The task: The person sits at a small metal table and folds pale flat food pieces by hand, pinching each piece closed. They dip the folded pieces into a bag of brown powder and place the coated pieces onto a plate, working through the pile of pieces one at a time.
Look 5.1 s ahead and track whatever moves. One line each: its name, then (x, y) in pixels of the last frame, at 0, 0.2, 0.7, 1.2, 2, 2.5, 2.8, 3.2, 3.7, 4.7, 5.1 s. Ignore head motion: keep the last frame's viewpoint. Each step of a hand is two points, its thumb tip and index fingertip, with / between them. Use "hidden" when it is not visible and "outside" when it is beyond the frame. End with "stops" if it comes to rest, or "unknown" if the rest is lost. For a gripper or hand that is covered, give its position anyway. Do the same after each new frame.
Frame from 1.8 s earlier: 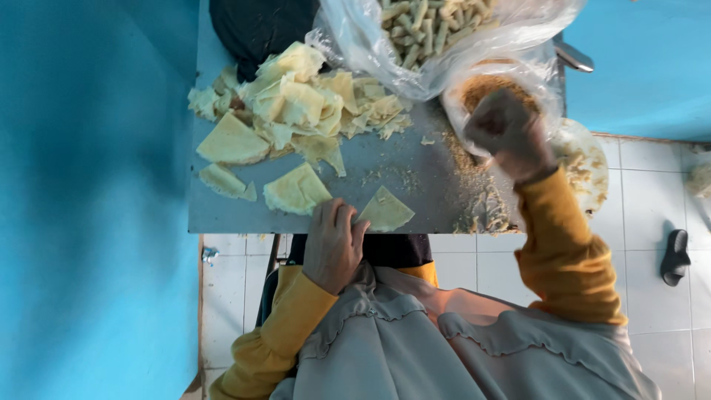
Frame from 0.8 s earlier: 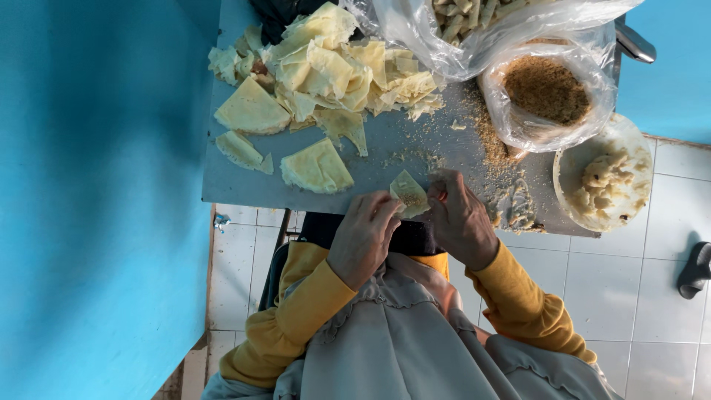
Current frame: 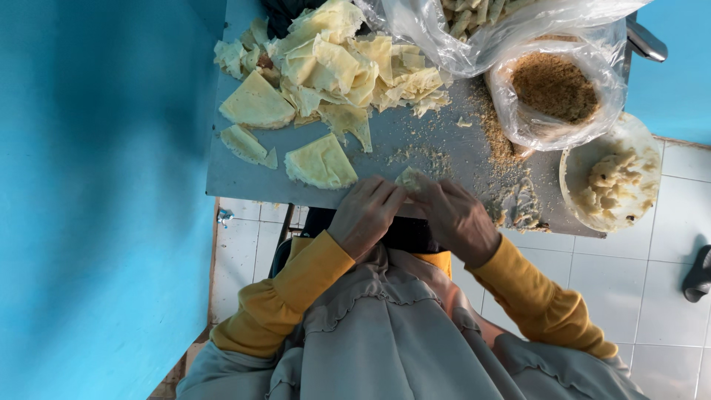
pale triangular pastry wrapper: (409, 183) (406, 183) (406, 183) (409, 184) (407, 182) (403, 174) (401, 169) (401, 166) hidden hidden hidden
pale triangular pastry wrapper: hidden hidden hidden hidden hidden hidden hidden hidden hidden (347, 148) (417, 158)
left hand: (394, 206)/(401, 193) (400, 209)/(404, 186) (397, 191)/(396, 189) (393, 204)/(395, 190) (395, 206)/(394, 195) (401, 200)/(398, 167) (396, 188)/(371, 142) (315, 179)/(307, 154) (315, 183)/(311, 154) (322, 188)/(324, 170) (344, 196)/(342, 181)
right hand: (417, 201)/(415, 180) (414, 195)/(415, 155) (418, 195)/(414, 153) (421, 204)/(419, 175) (419, 197)/(421, 175) (417, 204)/(417, 164) (438, 187)/(422, 148) (418, 173)/(415, 126) (338, 190)/(328, 160) (369, 143)/(365, 113) (436, 170)/(439, 163)

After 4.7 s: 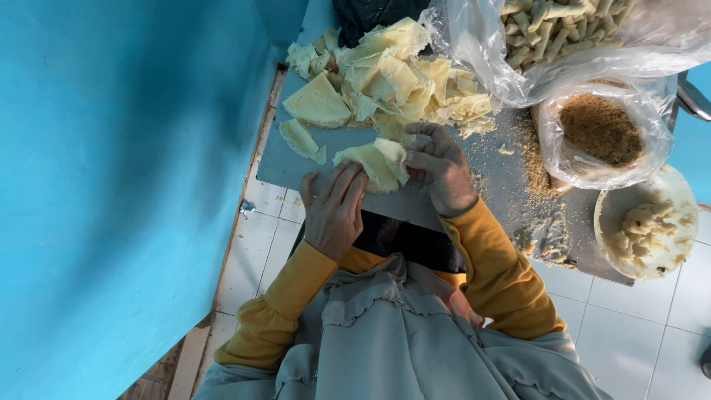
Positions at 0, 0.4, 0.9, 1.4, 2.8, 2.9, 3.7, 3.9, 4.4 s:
pale triangular pastry wrapper: (391, 157) (460, 175) (468, 209) stops
left hand: (359, 192)/(364, 174) (380, 201)/(381, 187) (418, 230)/(425, 212) (550, 219)/(542, 215) (593, 206)/(581, 193) (594, 203)/(581, 192) (473, 176)/(473, 174) (447, 190)/(447, 182) (421, 205)/(423, 196)
right hand: (410, 156)/(409, 128) (473, 191)/(478, 184) (600, 252)/(607, 222) (637, 279)/(620, 238) (628, 291)/(600, 265) (631, 293)/(604, 266) (537, 280)/(531, 240) (554, 280)/(532, 248) (550, 289)/(533, 243)

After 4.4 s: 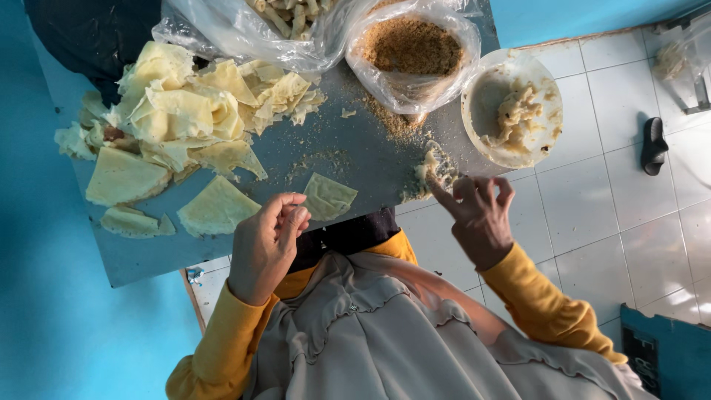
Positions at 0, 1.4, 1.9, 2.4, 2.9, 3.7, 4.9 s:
left hand: (303, 208)/(303, 197) (317, 230)/(313, 209) (321, 226)/(314, 213) (318, 212)/(304, 212) (316, 212)/(300, 205) (311, 213)/(301, 209) (321, 208)/(323, 200)
right hand: (468, 207)/(430, 178) (366, 203)/(337, 187) (362, 184)/(348, 170) (432, 75)/(412, 66) (387, 49)/(386, 32) (359, 202)/(353, 197) (338, 201)/(327, 181)

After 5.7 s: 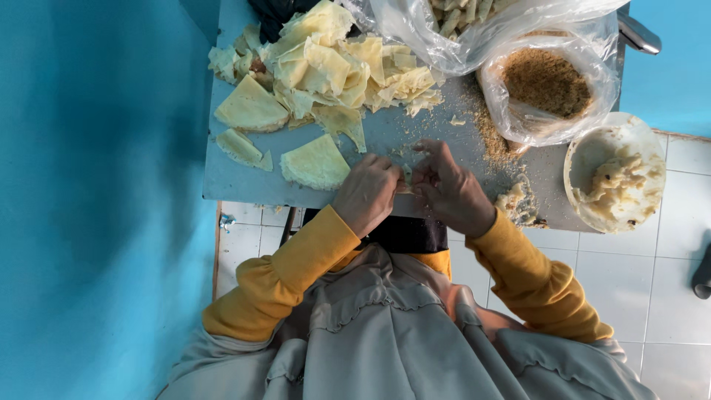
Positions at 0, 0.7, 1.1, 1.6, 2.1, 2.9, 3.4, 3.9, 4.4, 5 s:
pale triangular pastry wrapper: (405, 181) (407, 177) (407, 178) (408, 164) hidden hidden hidden hidden hidden hidden
pale triangular pastry wrapper: hidden hidden hidden hidden hidden (339, 142) (404, 192) stops
left hand: (395, 187)/(398, 179) (394, 198)/(393, 189) (391, 208)/(393, 182) (416, 177)/(395, 129) (302, 189)/(299, 161) (326, 191)/(325, 166) (387, 218)/(393, 195) (388, 220)/(393, 202) stops
right hand: (419, 184)/(417, 152) (416, 191)/(427, 163) (426, 199)/(421, 177) (437, 188)/(424, 136) (504, 31)/outside (354, 138)/(355, 114) (427, 218)/(422, 204) (536, 244)/(510, 212) (476, 201)/(448, 191) (431, 196)/(415, 174)

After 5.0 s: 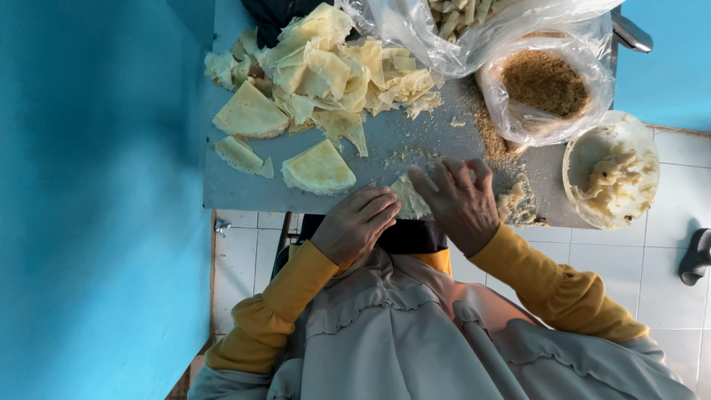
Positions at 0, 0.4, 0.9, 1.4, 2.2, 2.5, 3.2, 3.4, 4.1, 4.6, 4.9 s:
left hand: (391, 224)/(398, 204) (389, 224)/(396, 204) (390, 225)/(396, 208) (385, 209)/(376, 194) (388, 207)/(381, 202) (387, 207)/(385, 199) (386, 208)/(384, 199) (385, 208)/(385, 198) (389, 215)/(393, 202) (394, 221)/(404, 200) (391, 221)/(405, 202)
right hand: (432, 197)/(416, 175) (427, 211)/(414, 183) (533, 97)/(522, 87) (538, 90)/(555, 81) (432, 201)/(436, 194) (431, 205)/(424, 188) (410, 212)/(402, 188) (423, 202)/(417, 190) (442, 207)/(443, 173) (426, 204)/(428, 173) (421, 202)/(422, 173)

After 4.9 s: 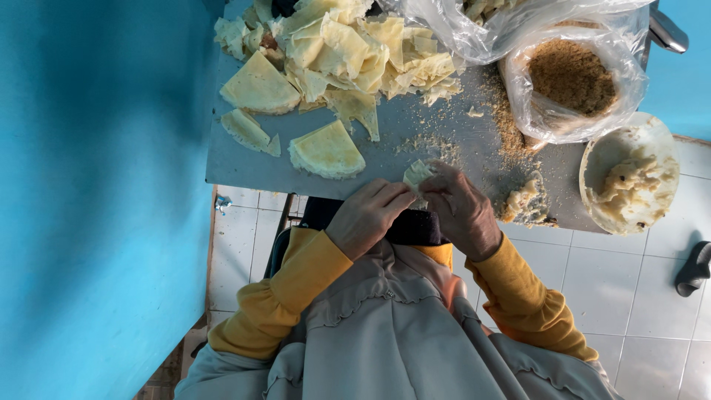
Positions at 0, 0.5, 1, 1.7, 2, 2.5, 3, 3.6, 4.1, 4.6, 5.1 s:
pale triangular pastry wrapper: (418, 182) (416, 174) (416, 174) (417, 172) (416, 170) (417, 175) (413, 163) hidden hidden hidden hidden
pale triangular pastry wrapper: hidden hidden hidden hidden hidden hidden hidden hidden (346, 138) (412, 185) (413, 191)
left hand: (397, 211)/(413, 192) (406, 196)/(412, 186) (406, 184)/(408, 181) (407, 179)/(409, 173) (403, 192)/(405, 179) (404, 209)/(406, 174) (393, 177)/(380, 136) (328, 187)/(322, 156) (338, 185)/(336, 158) (390, 207)/(396, 186) (390, 211)/(397, 193)
right hand: (429, 193)/(433, 163) (422, 186)/(424, 148) (420, 186)/(428, 143) (428, 179)/(437, 136) (425, 188)/(431, 158) (425, 204)/(434, 172) (423, 183)/(430, 138) (344, 182)/(340, 131) (359, 134)/(360, 98) (440, 201)/(431, 191) (563, 230)/(534, 203)

